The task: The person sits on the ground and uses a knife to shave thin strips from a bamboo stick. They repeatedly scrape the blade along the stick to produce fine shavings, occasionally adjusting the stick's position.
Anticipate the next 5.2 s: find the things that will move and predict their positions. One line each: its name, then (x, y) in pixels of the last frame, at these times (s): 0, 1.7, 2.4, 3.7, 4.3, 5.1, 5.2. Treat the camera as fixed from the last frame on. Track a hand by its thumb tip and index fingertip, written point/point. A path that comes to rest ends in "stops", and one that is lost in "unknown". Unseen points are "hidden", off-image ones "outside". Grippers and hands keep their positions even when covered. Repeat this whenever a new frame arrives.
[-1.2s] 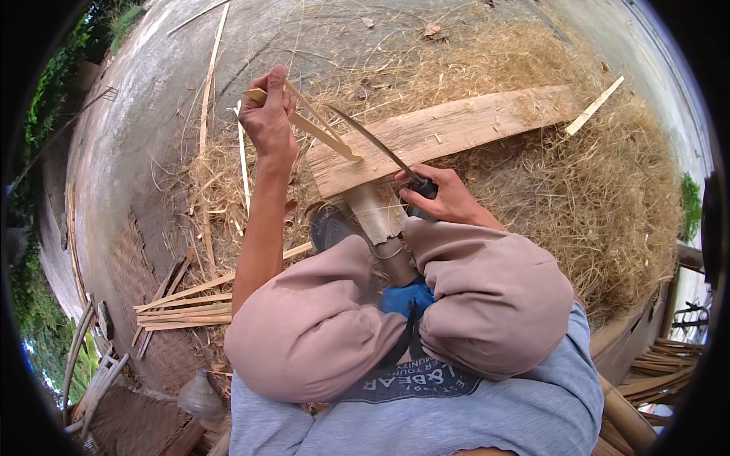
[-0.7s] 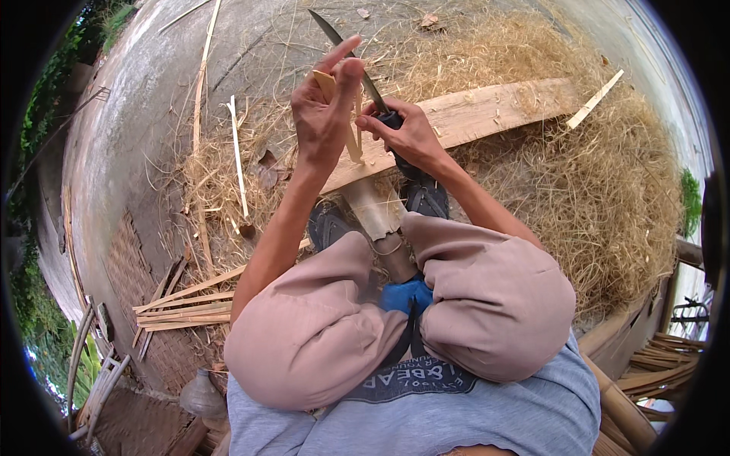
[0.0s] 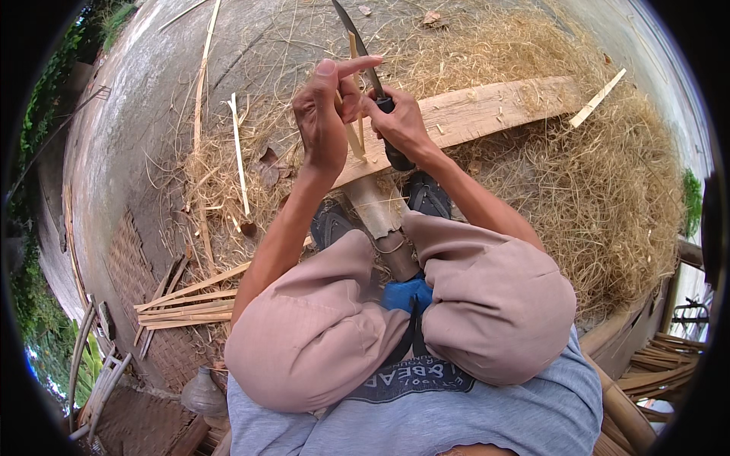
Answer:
black-handled knife: (374, 80) (386, 153) (386, 152) (382, 156) (382, 162) (384, 155) (379, 162)
flat notched bamboo strip: (346, 120) (403, 138) stops
thin bamboo sliver: (357, 91) (422, 153) (415, 151) (424, 169) stops
left hand: (318, 64)/(371, 61) (372, 187)/(364, 191) stops
right hand: (356, 100)/(363, 111) (399, 193)/(408, 170) stops

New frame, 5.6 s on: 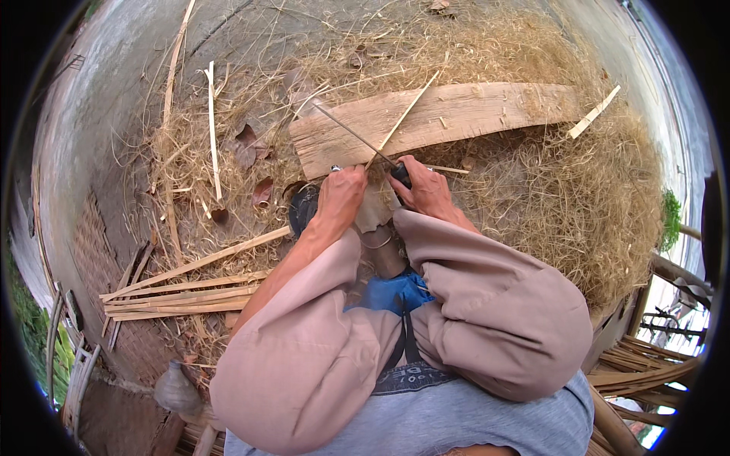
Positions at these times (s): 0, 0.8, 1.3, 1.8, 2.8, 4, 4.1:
black-handled knife: (372, 147) (420, 132) (416, 133) (391, 156) (391, 158) (397, 176) (456, 133)
flat notched bamboo strip: (398, 124) (404, 124) (403, 125) (402, 130) (389, 134) (389, 143) (386, 144)
left hand: (366, 175)/(356, 179) (370, 179)/(359, 174) (378, 164)/(377, 188) (365, 172)/(365, 195) (354, 188)/(347, 195) (342, 194)/(333, 196) (344, 195)/(335, 199)
right hand: (390, 180)/(400, 162) (418, 155)/(424, 165) (414, 164)/(426, 165) (424, 186)/(434, 176) (412, 194)/(424, 188) (435, 193)/(446, 187) (448, 173)/(459, 172)

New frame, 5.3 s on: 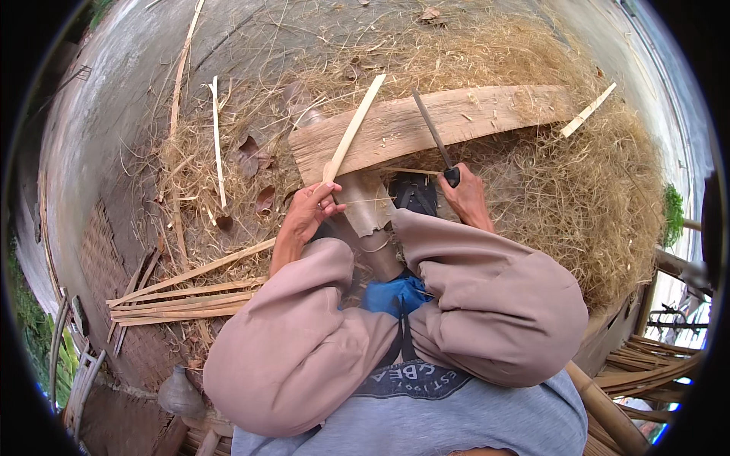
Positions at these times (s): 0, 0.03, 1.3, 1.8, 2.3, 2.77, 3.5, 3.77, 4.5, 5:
black-handled knife: (437, 140) (431, 140) (413, 146) (369, 164) (368, 161) (451, 114) (404, 142) (403, 141) (426, 134) (382, 177)
flat notched bamboo strip: (352, 130) (347, 132) (386, 143) (402, 134) (401, 135) (374, 146) (396, 139) (396, 138) (401, 150) (405, 143)
left hand: (332, 182)/(339, 189) (330, 185)/(337, 190) (352, 185)/(348, 188) (366, 186)/(362, 184) (369, 183)/(364, 186) (351, 208)/(344, 211) (360, 179)/(363, 182) (367, 170)/(371, 184) (369, 178)/(376, 192) (372, 179)/(375, 198)
right hand: (441, 176)/(453, 178) (436, 176)/(448, 178) (416, 180)/(429, 170) (398, 197)/(407, 181) (402, 188)/(413, 174) (454, 155)/(465, 156) (418, 177)/(429, 171) (414, 177)/(422, 171) (424, 172)/(434, 171) (406, 205)/(413, 198)

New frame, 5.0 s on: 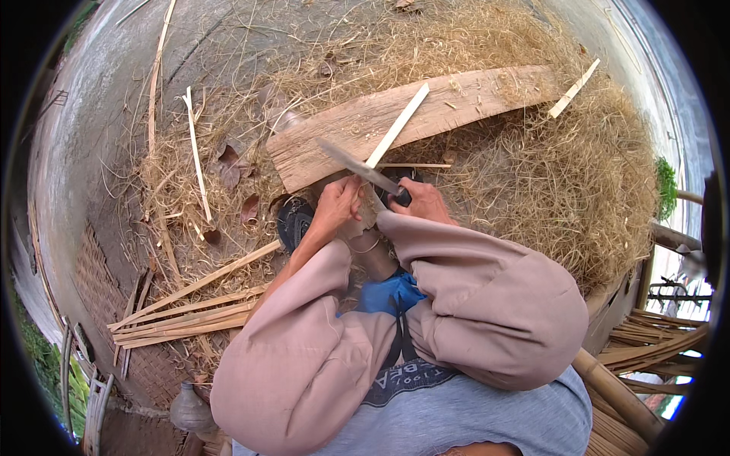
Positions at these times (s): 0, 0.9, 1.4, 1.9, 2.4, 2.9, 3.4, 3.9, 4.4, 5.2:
black-handled knife: (368, 173) (353, 179) (381, 150) (361, 170) (421, 121) (354, 178) (396, 142) (431, 129) (416, 134) (359, 180)
flat notched bamboo strip: (390, 137) (388, 141) (391, 138) (388, 137) (385, 135) (385, 137) (385, 138) (377, 149) (384, 145) (386, 148)
left hand: (358, 177)/(363, 196) (356, 178)/(363, 189) (360, 172)/(367, 189) (359, 172)/(365, 185) (355, 177)/(359, 196) (354, 179)/(356, 198) (350, 181)/(351, 201) (338, 194)/(340, 213) (355, 197)/(352, 172) (363, 194)/(360, 185)
right hand: (395, 200)/(402, 193) (385, 201)/(394, 192) (402, 180)/(412, 176) (385, 195)/(392, 186) (422, 157)/(431, 159) (387, 201)/(394, 190) (410, 180)/(421, 171) (434, 166)/(445, 168) (419, 171)/(432, 169) (389, 207)/(400, 193)

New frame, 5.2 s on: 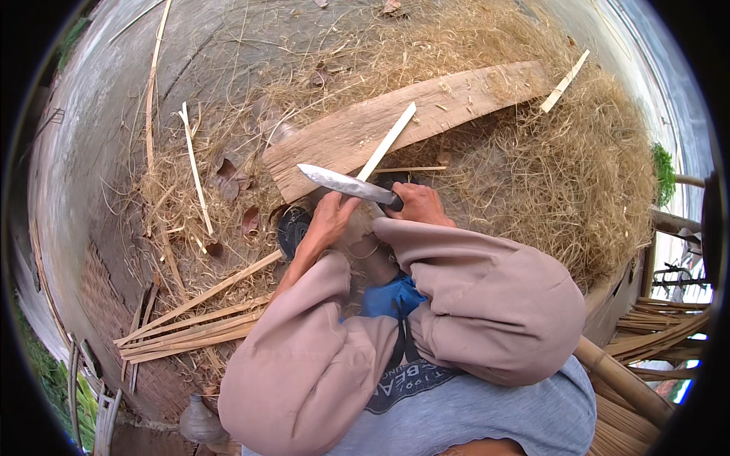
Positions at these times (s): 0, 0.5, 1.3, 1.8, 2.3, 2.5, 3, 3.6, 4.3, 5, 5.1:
black-handled knife: (355, 187) (405, 147) (390, 164) (389, 180) (419, 149) (440, 132) (361, 201) (376, 190) (398, 168) (382, 198) (415, 155)
left hand: (359, 201)/(356, 191) (354, 203)/(350, 192) (357, 198)/(351, 188) (350, 202)/(348, 194) (346, 202)/(345, 194) (347, 201)/(345, 196) (339, 198)/(340, 222) (336, 197)/(333, 220) (340, 193)/(335, 218) (343, 199)/(344, 228) (342, 200)/(342, 229)
right hand: (386, 211)/(396, 197) (425, 177)/(432, 171) (415, 190)/(424, 183) (419, 200)/(427, 191) (436, 177)/(446, 176) (442, 170)/(449, 175) (397, 218)/(403, 202) (405, 216)/(414, 206) (418, 200)/(430, 190) (418, 208)/(426, 200) (422, 193)/(432, 188)

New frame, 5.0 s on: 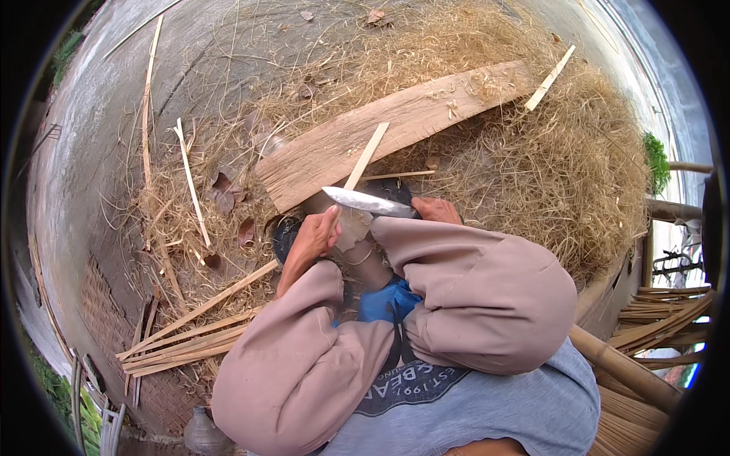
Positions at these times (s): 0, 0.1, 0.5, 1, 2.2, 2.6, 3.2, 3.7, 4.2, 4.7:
black-handled knife: (374, 204) (405, 160) (372, 199) (397, 166) (365, 146) (386, 140) (370, 141) (336, 201) (361, 165) (364, 166)
flat notched bamboo strip: (360, 164) (358, 168) (358, 163) (356, 166) (311, 146) (322, 178) (342, 146) (351, 150) (349, 157) (354, 162)
left hand: (334, 206)/(337, 235) (334, 207)/(335, 236) (333, 206)/(332, 233) (329, 206)/(327, 231) (319, 163)/(334, 159) (246, 170)/(267, 167) (321, 208)/(332, 211) (333, 205)/(338, 219) (332, 214)/(338, 228) (332, 222)/(336, 237)
right hand: (410, 213)/(417, 204) (413, 198)/(423, 193) (409, 211)/(421, 203) (417, 196)/(428, 191) (355, 172)/(354, 177) (389, 176)/(396, 174) (382, 171)/(400, 161) (371, 221)/(380, 209) (390, 191)/(399, 178) (387, 201)/(399, 188)

